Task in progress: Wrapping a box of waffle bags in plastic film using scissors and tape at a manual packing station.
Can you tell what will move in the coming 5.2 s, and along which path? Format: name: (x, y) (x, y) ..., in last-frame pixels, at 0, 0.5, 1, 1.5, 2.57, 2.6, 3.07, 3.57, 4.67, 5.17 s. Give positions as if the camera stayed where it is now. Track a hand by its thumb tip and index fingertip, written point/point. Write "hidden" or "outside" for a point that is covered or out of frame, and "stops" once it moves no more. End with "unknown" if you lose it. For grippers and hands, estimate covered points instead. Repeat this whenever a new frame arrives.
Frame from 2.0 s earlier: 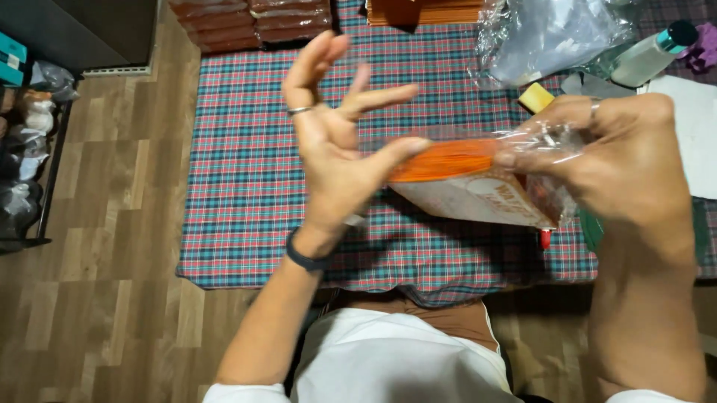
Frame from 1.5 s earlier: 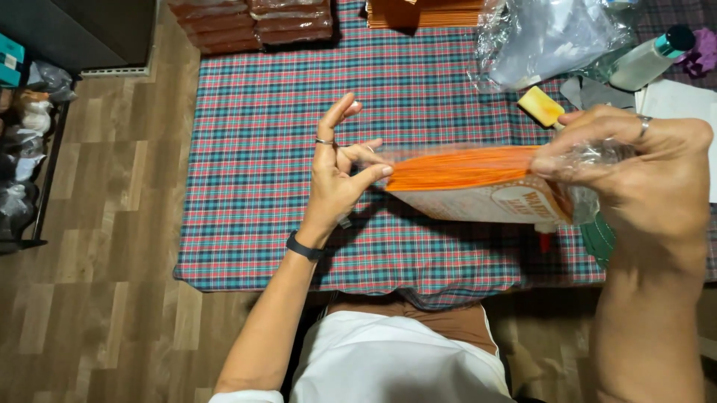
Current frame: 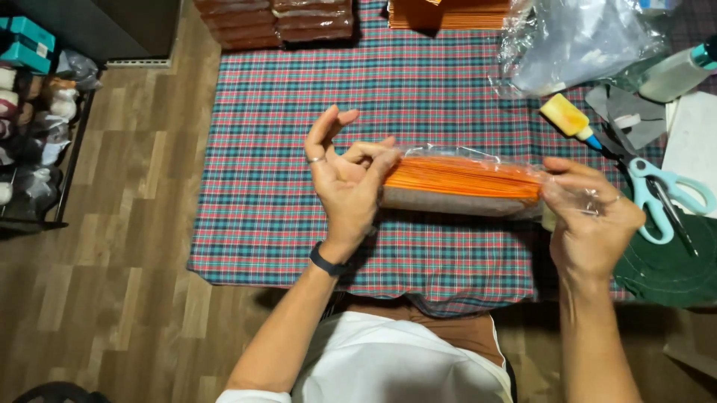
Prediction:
stack of orange and white waffle bags in clear plastic: (463, 185) (459, 182) (457, 177) (463, 173) (492, 223) (488, 229) (529, 348) (575, 220) (393, 207) (380, 195)
left hand: (392, 152)/(339, 112) (391, 153)/(340, 120) (388, 138)/(338, 109) (456, 161)/(366, 110) (441, 173)/(371, 78) (441, 170)/(381, 75) (526, 253)/(515, 181) (387, 202)/(328, 169) (347, 193)/(291, 138) (349, 181)/(314, 115)
right hand: (540, 184)/(554, 180) (532, 175)/(543, 178) (530, 182)/(544, 180) (538, 142)/(554, 139) (605, 197)/(586, 192) (617, 210)/(581, 204) (668, 264)/(664, 263) (696, 157)/(704, 165) (398, 193)/(388, 185) (368, 189)/(350, 190)

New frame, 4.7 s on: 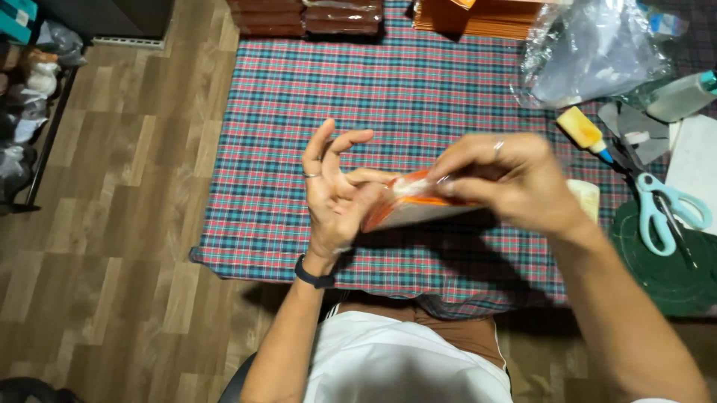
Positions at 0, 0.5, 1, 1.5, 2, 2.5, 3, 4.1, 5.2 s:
stack of orange and white waffle bags in clear plastic: (431, 201) (418, 189) (425, 185) (430, 188) (438, 183) (446, 186) (449, 187) (451, 184) (460, 185)
left hand: (381, 185)/(331, 126) (384, 173)/(357, 103) (394, 159)/(358, 91) (395, 158)/(388, 113) (400, 168)/(363, 96) (400, 173)/(380, 134) (405, 176)/(388, 127) (384, 172)/(334, 107) (418, 182)/(401, 98)
right hand: (439, 187)/(431, 179) (403, 182)/(387, 182) (406, 174)/(405, 157) (414, 179)/(410, 170) (418, 169)/(414, 163) (431, 198)/(420, 169) (425, 182)/(421, 173) (430, 179)/(426, 176) (434, 180)/(429, 179)

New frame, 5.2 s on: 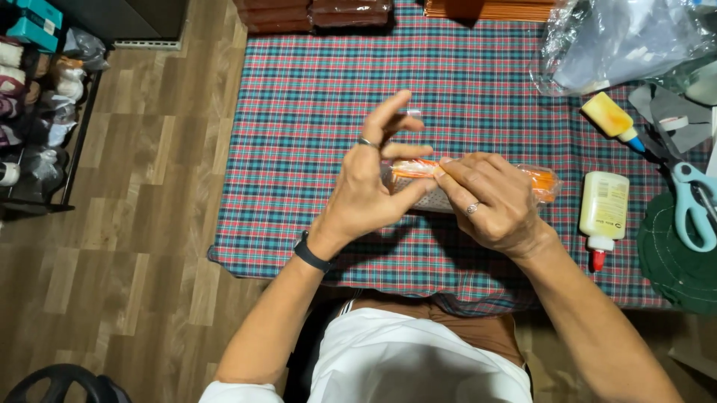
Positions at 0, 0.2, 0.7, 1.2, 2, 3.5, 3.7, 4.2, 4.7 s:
stack of orange and white waffle bags in clear plastic: (470, 185) (473, 186) (468, 190) (472, 189) (455, 194) (454, 195) (453, 196) (447, 201) (443, 198)
left hand: (427, 181)/(406, 95) (430, 171)/(411, 105) (425, 166)/(399, 108) (423, 171)/(407, 124) (427, 182)/(413, 142) (420, 171)/(391, 142) (419, 171)/(397, 129) (429, 169)/(405, 135) (426, 177)/(396, 132)
right hand: (443, 181)/(438, 178) (444, 177)/(438, 177) (448, 167)/(448, 166) (444, 177)/(444, 183) (432, 131)/(436, 122) (456, 168)/(457, 171) (478, 186)/(487, 182) (459, 156)/(445, 121) (439, 175)/(451, 153)

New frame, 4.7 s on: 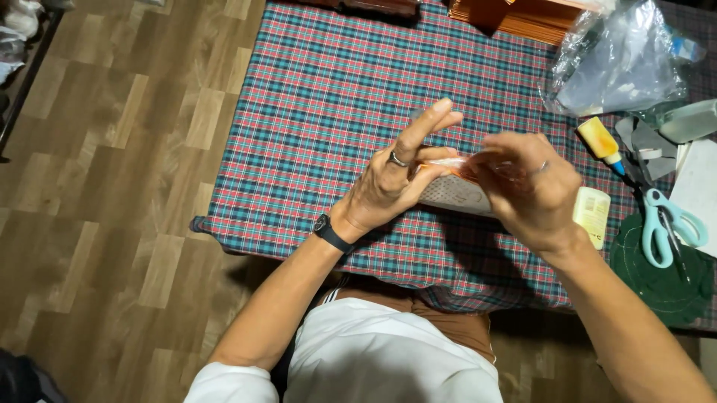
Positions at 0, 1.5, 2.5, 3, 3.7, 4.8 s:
stack of orange and white waffle bags in clear plastic: (470, 186) (475, 184) (472, 191) (484, 208) (477, 213) (490, 224)
left hand: (451, 165)/(441, 114) (456, 167)/(456, 122) (450, 176)/(452, 151) (450, 216)/(460, 202) (455, 240)/(465, 238) (458, 258)/(476, 255)
right hand: (466, 164)/(488, 143) (478, 166)/(491, 155) (509, 184)/(463, 172) (505, 218)/(478, 212) (503, 211)/(450, 203) (493, 257)/(469, 252)

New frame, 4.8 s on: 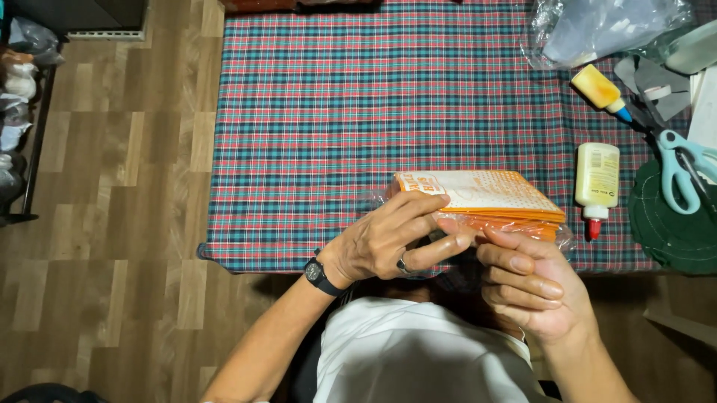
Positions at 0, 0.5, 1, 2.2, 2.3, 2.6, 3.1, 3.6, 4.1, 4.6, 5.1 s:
stack of orange and white waffle bags in clear plastic: (476, 204) (482, 181) (487, 160) (466, 155) (465, 153) (465, 169) (444, 181) (474, 141) (423, 173) (429, 182) (433, 189)
left hand: (447, 245)/(460, 241) (432, 185)/(443, 164) (431, 149)/(437, 103) (435, 141)/(423, 56) (432, 143)/(420, 58) (432, 148)/(423, 69) (406, 152)/(408, 78) (491, 222)/(467, 157) (391, 195)/(324, 127) (371, 182)/(285, 124) (371, 194)/(286, 143)
right hand: (490, 236)/(463, 235) (467, 257)/(413, 252) (449, 170)/(456, 147) (448, 156)/(443, 158) (445, 160)/(441, 157) (442, 149)/(447, 136) (487, 186)/(491, 158) (505, 151)/(541, 119) (435, 206)/(459, 131) (408, 192)/(417, 139) (385, 206)/(383, 168)

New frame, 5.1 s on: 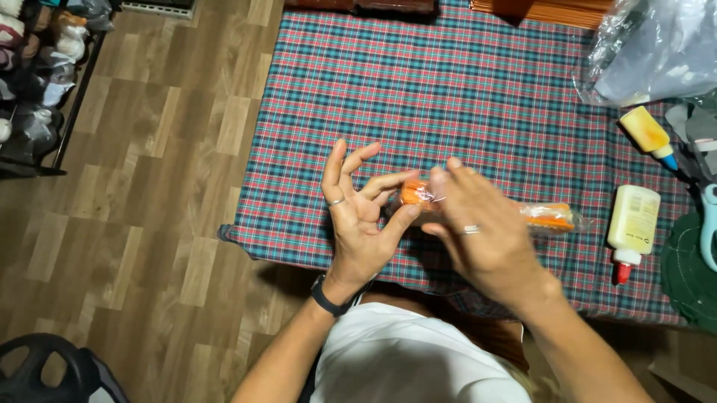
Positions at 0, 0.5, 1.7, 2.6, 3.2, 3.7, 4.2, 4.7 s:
stack of orange and white waffle bags in clear plastic: (484, 210) (490, 202) (484, 206) (485, 210) (479, 207) (474, 203) stops
left hand: (417, 205)/(343, 143) (411, 199)/(348, 145) (406, 188)/(366, 134) (401, 194)/(355, 140) (406, 192)/(356, 131) (408, 196)/(351, 135) (397, 186)/(346, 140) (397, 185)/(349, 145)
right hand: (429, 220)/(436, 182) (430, 215)/(434, 172) (423, 194)/(425, 185) (414, 195)/(412, 193) (415, 190)/(421, 196) (405, 183)/(418, 187) (403, 177)/(418, 185) (409, 187)/(415, 189)

